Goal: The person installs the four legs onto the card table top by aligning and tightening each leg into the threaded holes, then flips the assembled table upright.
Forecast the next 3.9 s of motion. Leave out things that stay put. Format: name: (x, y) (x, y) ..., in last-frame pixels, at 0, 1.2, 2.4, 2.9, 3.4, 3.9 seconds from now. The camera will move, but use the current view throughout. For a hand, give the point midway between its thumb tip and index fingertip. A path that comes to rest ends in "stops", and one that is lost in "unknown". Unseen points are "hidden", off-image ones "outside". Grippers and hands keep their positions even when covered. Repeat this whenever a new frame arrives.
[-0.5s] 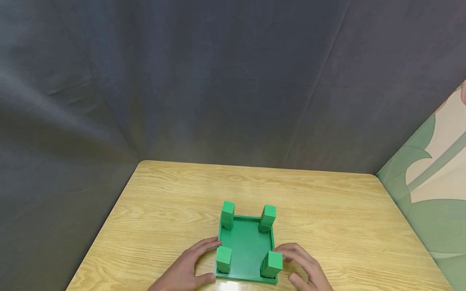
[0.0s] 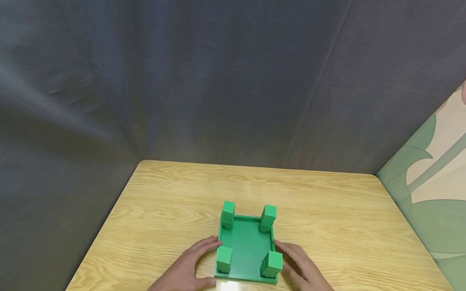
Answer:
green toy table with four legs: (247, 247) (247, 243) (253, 239) (259, 237) (260, 234) (261, 241)
left hand: (225, 260) (227, 254) (228, 246) (227, 239) (232, 234) (226, 213)
right hand: (283, 252) (272, 262) (287, 253) (292, 242) (302, 237) (308, 222)

